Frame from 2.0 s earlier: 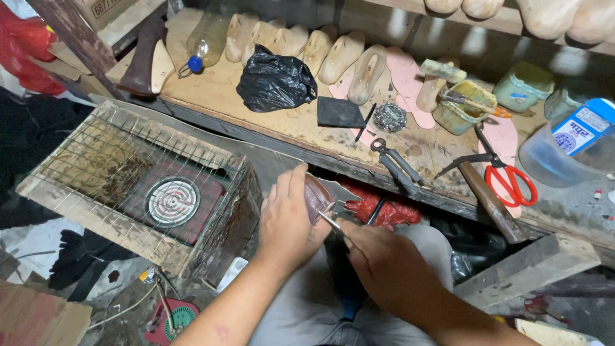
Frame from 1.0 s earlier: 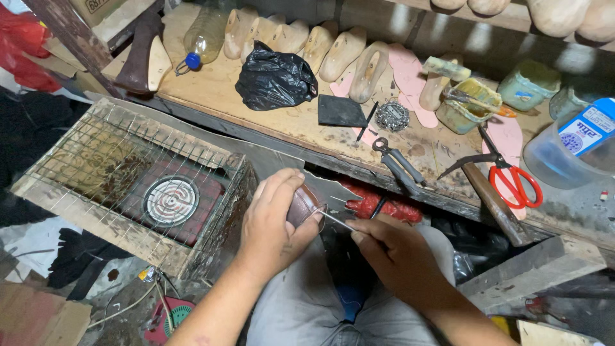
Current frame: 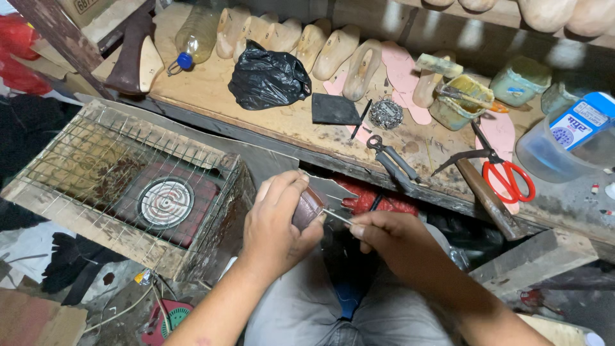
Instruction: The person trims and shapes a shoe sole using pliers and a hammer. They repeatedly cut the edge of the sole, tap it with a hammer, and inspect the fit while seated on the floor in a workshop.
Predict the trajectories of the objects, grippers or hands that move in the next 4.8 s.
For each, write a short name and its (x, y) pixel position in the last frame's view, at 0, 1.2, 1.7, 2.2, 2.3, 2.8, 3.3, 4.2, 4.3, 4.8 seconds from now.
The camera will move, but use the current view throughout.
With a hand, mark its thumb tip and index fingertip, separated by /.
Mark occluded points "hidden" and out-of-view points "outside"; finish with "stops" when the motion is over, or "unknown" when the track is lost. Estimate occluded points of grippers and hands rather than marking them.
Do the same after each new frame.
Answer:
brown leather shoe on a wooden last: (307, 210) (298, 205) (302, 208) (304, 204) (305, 204) (290, 208) (292, 207) (313, 226) (318, 227) (332, 236)
thin metal awl: (338, 217) (317, 187) (325, 196) (319, 198) (319, 199) (418, 142) (413, 157) stops
grey-handled pincer pliers: (390, 159) (390, 159) (390, 159) (390, 159) (390, 159) (390, 159) (387, 155) (350, 263) (352, 265) (369, 277)
left hand: (318, 217)/(306, 178) (300, 191)/(292, 166) (303, 195)/(297, 169) (309, 199)/(305, 176) (309, 200)/(307, 177) (284, 184)/(278, 158) (293, 206)/(286, 175) (312, 237)/(316, 207) (316, 239)/(322, 210) (338, 257)/(348, 227)
right hand: (351, 231)/(343, 235) (334, 200)/(332, 194) (335, 212)/(324, 212) (328, 212)/(326, 219) (324, 206)/(321, 213) (419, 153)/(421, 135) (380, 173)/(402, 157) (345, 285)/(342, 277) (351, 286)/(350, 278) (366, 287)/(367, 278)

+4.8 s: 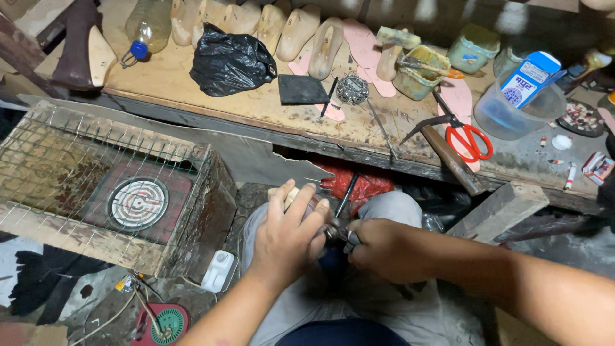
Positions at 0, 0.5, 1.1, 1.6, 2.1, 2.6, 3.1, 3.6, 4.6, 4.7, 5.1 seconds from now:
brown leather shoe on a wooden last: (312, 213) (286, 180) (283, 181) (285, 239) (293, 236) (303, 227) (302, 227) (292, 228) (275, 187) (280, 189) (282, 181)
grey-handled pincer pliers: (347, 237) (304, 180) (330, 146) (334, 216) (304, 188) (312, 178) (321, 187) (302, 198) (301, 227) (301, 225) (297, 213)
left hand: (321, 233)/(327, 202) (288, 173)/(279, 147) (286, 178)/(279, 146) (299, 258)/(268, 198) (292, 252)/(303, 196) (304, 248)/(309, 180) (316, 247)/(313, 181) (307, 247)/(310, 187) (281, 207)/(260, 155) (289, 209)/(266, 158) (291, 200)/(268, 154)
right hand: (350, 257)/(349, 249) (301, 197)/(302, 178) (305, 174)/(314, 149) (327, 246)/(325, 219) (305, 214)/(285, 202) (309, 204)/(299, 198) (309, 211)/(301, 196) (298, 224)/(290, 199) (312, 242)/(300, 218) (312, 239)/(302, 216) (309, 220)/(305, 202)

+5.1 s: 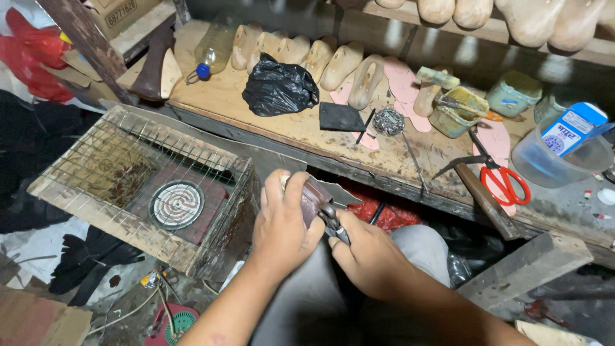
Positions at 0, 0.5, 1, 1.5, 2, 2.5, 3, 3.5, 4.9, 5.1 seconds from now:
brown leather shoe on a wooden last: (312, 200) (310, 199) (302, 195) (308, 272) (314, 280) (315, 275) (297, 270) (307, 277) (302, 295) (313, 275)
grey-handled pincer pliers: (335, 226) (332, 222) (323, 209) (334, 207) (330, 203) (349, 208) (351, 230) (359, 246) (366, 259) (352, 231)
left hand: (318, 219)/(302, 172) (317, 216)/(305, 170) (308, 207)/(293, 160) (305, 228)/(309, 197) (311, 219)/(320, 214) (303, 234)/(303, 212) (281, 245)/(297, 228) (295, 264)/(313, 239) (268, 325)/(304, 262) (313, 292)/(324, 228)
right hand: (333, 241)/(331, 223) (342, 239)/(331, 206) (318, 216)/(317, 198) (316, 222)/(320, 200) (319, 213)/(324, 196) (338, 217)/(332, 210) (329, 241)/(326, 237) (330, 270)/(336, 252) (342, 276)/(337, 260) (337, 238)/(331, 226)

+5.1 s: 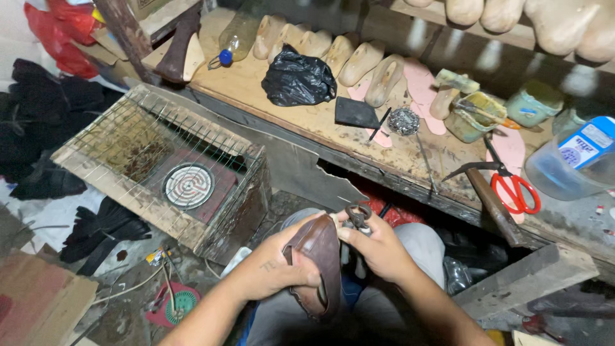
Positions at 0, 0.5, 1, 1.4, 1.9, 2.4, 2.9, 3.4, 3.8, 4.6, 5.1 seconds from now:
brown leather shoe on a wooden last: (316, 264) (341, 226) (350, 282) (372, 317) (360, 307) (361, 309) (368, 264) (320, 237) (346, 255) (355, 243) (326, 256)
grey-handled pincer pliers: (357, 226) (385, 159) (400, 161) stops
left hand: (317, 279)/(331, 219) (350, 245)/(333, 186) (371, 281)/(370, 255) (394, 321)/(378, 282) (387, 304)/(366, 280) (390, 300)/(372, 277) (375, 268)/(367, 250) (317, 252)/(308, 229) (337, 265)/(347, 244) (339, 257)/(343, 232) (321, 284)/(311, 269)
right hand: (343, 231)/(338, 220) (386, 174)/(392, 150) (394, 232)/(371, 240) (389, 256)/(384, 280) (401, 290)/(410, 272) (411, 275)/(412, 276) (386, 270)/(394, 246) (353, 232)/(334, 202) (351, 231)/(377, 242) (417, 207)/(405, 215) (354, 281)/(352, 262)

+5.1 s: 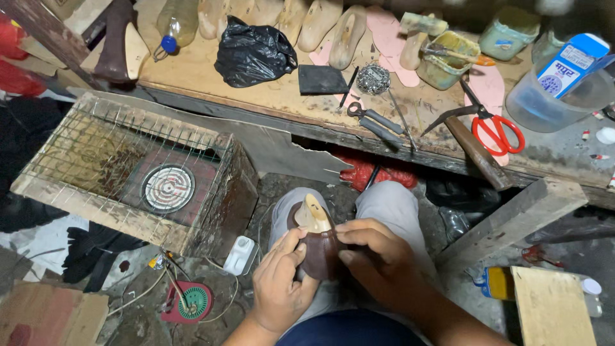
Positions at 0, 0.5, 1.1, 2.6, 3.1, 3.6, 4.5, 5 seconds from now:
brown leather shoe on a wooden last: (314, 235) (341, 193) (350, 199) (346, 209) (345, 208) (346, 207) (351, 206) (345, 206)
grey-handled pincer pliers: (375, 123) (375, 123) (366, 124) (375, 225) (371, 227) (367, 226) (379, 214) (391, 213)
left hand: (315, 262)/(301, 251) (342, 219)/(335, 193) (350, 198)/(347, 183) (349, 222)/(355, 198) (350, 222)/(357, 202) (343, 220)/(353, 194) (355, 210)/(350, 198) (320, 230)/(312, 186)
right hand: (345, 254)/(340, 237) (364, 194)/(378, 183) (371, 149)/(376, 120) (389, 250)/(385, 233) (390, 247)/(385, 226) (383, 245)/(380, 235) (378, 231)/(383, 212) (382, 226)/(387, 212)

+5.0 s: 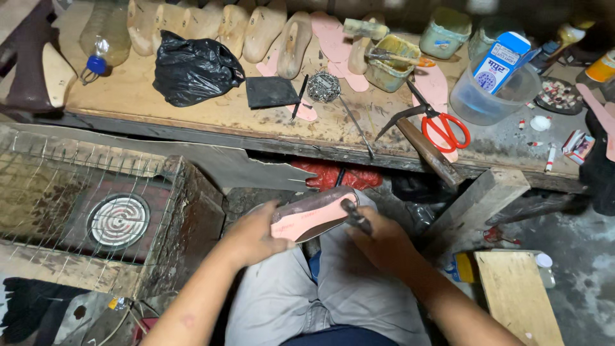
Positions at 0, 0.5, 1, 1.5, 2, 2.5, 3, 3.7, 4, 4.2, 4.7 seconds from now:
brown leather shoe on a wooden last: (312, 215) (308, 223) (265, 213) (249, 208) (255, 214) (290, 217) (291, 218) (295, 217) (295, 213) (295, 211) (300, 215)
grey-handled pincer pliers: (357, 217) (365, 197) (334, 222) (362, 173) (347, 193) (351, 187) (325, 227) (316, 234) stops
left hand: (290, 243)/(277, 199) (254, 234)/(258, 206) (226, 147)/(241, 152) (210, 147)/(232, 155) (220, 163)/(240, 170) (234, 217)/(249, 229) (283, 224)/(280, 202) (286, 239)/(276, 207) (283, 246)/(279, 208) (291, 246)/(290, 208) (290, 245)/(291, 212)
right hand: (350, 230)/(354, 215) (348, 217)/(345, 205) (310, 235)/(314, 219) (349, 180)/(354, 180) (330, 208)/(333, 198) (336, 182)/(337, 189) (324, 238)/(315, 236) (324, 250)/(313, 223) (332, 246)/(322, 221) (332, 248)/(324, 215) (323, 247)/(311, 225)

